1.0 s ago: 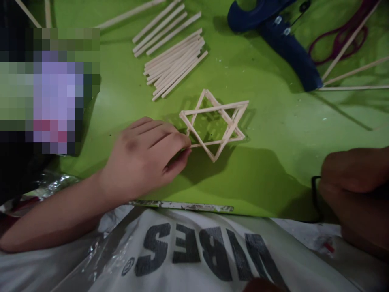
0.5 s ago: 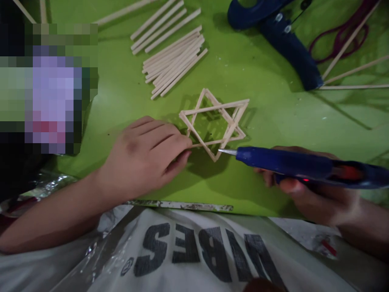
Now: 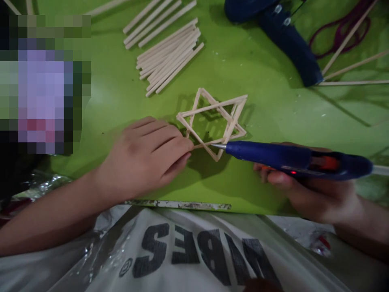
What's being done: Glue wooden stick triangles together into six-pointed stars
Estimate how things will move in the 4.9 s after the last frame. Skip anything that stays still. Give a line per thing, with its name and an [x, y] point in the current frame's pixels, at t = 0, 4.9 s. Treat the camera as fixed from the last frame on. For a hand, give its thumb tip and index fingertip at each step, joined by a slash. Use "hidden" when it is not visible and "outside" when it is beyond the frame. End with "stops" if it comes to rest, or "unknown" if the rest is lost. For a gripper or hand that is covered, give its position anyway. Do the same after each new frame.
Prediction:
six-pointed wooden stick star: [213, 122] [216, 133]
blue hot glue gun: [295, 161] [348, 150]
left hand: [186, 146]/[188, 154] [195, 174]/[190, 93]
right hand: [252, 175]/[266, 176] [306, 182]/[300, 172]

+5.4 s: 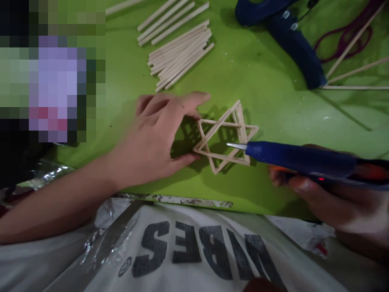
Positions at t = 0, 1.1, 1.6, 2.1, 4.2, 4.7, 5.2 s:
blue hot glue gun: [319, 162] [296, 162] [291, 162] [300, 154] hidden [293, 163] [293, 161]
left hand: [184, 149]/[205, 97] [184, 146]/[211, 100] [184, 144]/[212, 100] [186, 145]/[207, 101] [183, 142]/[210, 103] [186, 141]/[209, 103] [186, 140]/[209, 104]
right hand: [275, 179]/[277, 177] [256, 184]/[267, 180] [256, 175]/[268, 179] [261, 174]/[268, 167] unknown

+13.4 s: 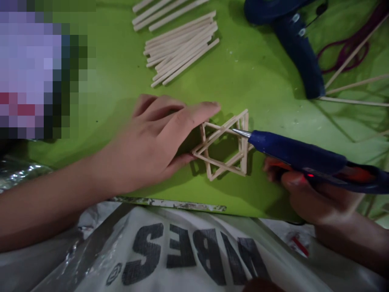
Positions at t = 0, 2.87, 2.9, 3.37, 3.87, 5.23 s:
six-pointed wooden stick star: [224, 146] [225, 148] [225, 148] [226, 145] [221, 129] [184, 52]
blue hot glue gun: hidden [317, 156] [318, 156] outside hidden outside
left hand: [188, 142]/[213, 111] [185, 145]/[216, 110] [185, 145]/[215, 109] [190, 144]/[213, 102] [187, 129]/[209, 78] [163, 81]/[157, 26]

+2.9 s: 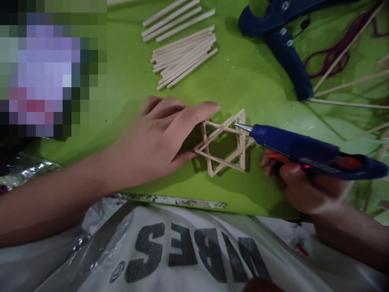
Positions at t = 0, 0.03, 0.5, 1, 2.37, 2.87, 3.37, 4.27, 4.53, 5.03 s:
six-pointed wooden stick star: [224, 144] [224, 144] [225, 142] [221, 126] [187, 59] outside outside stops
blue hot glue gun: [310, 152] [311, 152] outside hidden outside outside outside [346, 121] [345, 103] [309, 98]
left hand: [187, 144]/[216, 110] [186, 144]/[215, 110] [192, 143]/[213, 103] [188, 128]/[209, 81] [167, 84]/[163, 37] [115, 18]/outside unknown

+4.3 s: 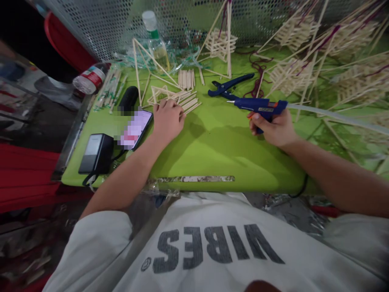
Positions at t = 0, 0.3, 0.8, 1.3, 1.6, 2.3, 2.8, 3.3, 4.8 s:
blue hot glue gun: [260, 108] [260, 104] [258, 109] [261, 121] stops
short wooden stick: hidden hidden hidden hidden hidden [203, 126] [203, 135] [203, 134] [199, 142]
left hand: [183, 116]/[184, 116] [182, 116]/[186, 118] [178, 117]/[184, 117] [178, 115]/[184, 117] [180, 115]/[185, 117] [187, 129]/[191, 128] [185, 135]/[192, 128] [184, 131]/[191, 127] [176, 111]/[183, 97]
right hand: [250, 113]/[252, 120] [252, 105]/[258, 113] [255, 110]/[260, 113] [273, 121]/[274, 129] [265, 111]/[267, 115] [217, 132]/[216, 130] [210, 130]/[207, 132] [215, 132]/[215, 133] [211, 144]/[214, 146]

